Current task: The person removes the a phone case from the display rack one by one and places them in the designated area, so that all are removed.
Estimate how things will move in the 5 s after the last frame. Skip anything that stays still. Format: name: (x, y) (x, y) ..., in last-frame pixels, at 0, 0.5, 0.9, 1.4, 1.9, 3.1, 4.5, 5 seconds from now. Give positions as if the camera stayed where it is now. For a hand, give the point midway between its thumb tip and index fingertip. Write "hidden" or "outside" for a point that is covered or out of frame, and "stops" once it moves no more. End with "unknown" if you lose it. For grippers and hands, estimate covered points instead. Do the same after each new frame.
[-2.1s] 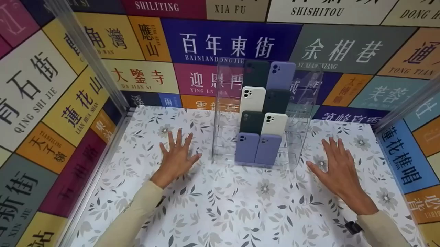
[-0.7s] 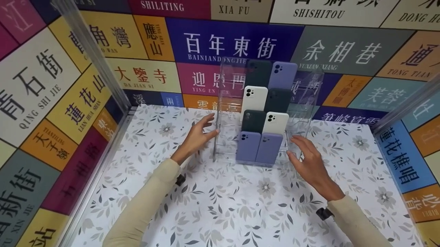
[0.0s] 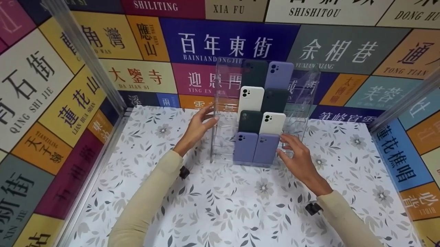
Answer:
purple phone case: (266, 149) (266, 149) (266, 149) (266, 149) (266, 149) (261, 157) (222, 187) (209, 194)
left hand: (220, 107) (221, 107) (221, 119) stops
right hand: (282, 140) (282, 139) (282, 138) (280, 138) (279, 138) (277, 147) (236, 168) (222, 174)

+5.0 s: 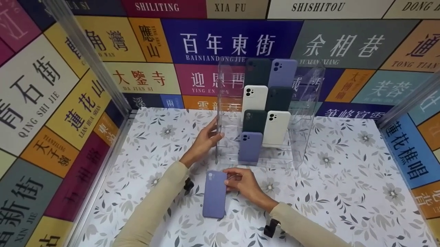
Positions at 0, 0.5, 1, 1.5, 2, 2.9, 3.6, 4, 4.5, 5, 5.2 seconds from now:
purple phone case: (215, 194) (202, 196) (201, 191) stops
right hand: (227, 174) (214, 176) (213, 171) (217, 170) (238, 169) (264, 157) (268, 140) (267, 137) stops

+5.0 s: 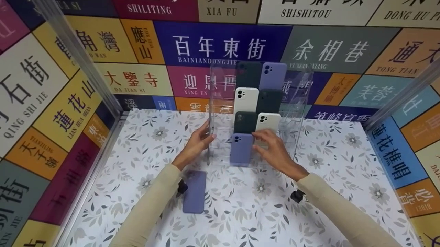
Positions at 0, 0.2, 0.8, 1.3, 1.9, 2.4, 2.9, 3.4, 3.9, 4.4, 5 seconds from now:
purple phone case: (241, 149) (241, 149) (241, 150) (246, 148) (245, 164) (238, 176) (232, 187) (225, 192) (220, 193) (218, 192) (216, 192)
right hand: (256, 137) (256, 137) (255, 140) (259, 140) (259, 152) (254, 160) (246, 168) (237, 173) (232, 174) (229, 173) (227, 172)

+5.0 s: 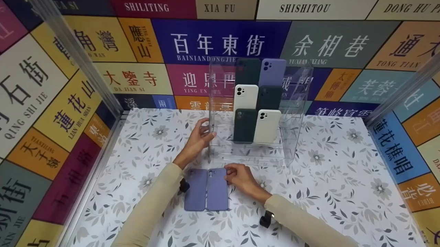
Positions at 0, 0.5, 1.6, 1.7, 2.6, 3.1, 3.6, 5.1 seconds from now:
right hand: (228, 170) (230, 169) (261, 159) (264, 158) (281, 140) (286, 124) (283, 117) (282, 118)

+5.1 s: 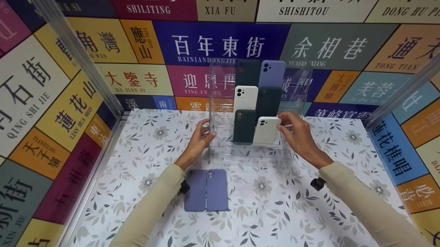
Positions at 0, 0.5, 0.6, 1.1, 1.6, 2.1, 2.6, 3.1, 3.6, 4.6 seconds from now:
white phone case: (267, 130) (271, 127) (272, 128) (269, 145) (263, 158) (256, 168) (248, 179) (243, 186) (239, 188) (237, 191)
right hand: (282, 119) (288, 116) (289, 116) (285, 132) (277, 145) (270, 153) (262, 161) (255, 166) (250, 169) (249, 168)

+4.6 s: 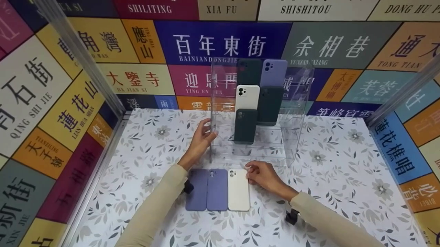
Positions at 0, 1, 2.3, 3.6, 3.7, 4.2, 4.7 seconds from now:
right hand: (250, 168) (268, 146) (269, 116) (258, 115) stops

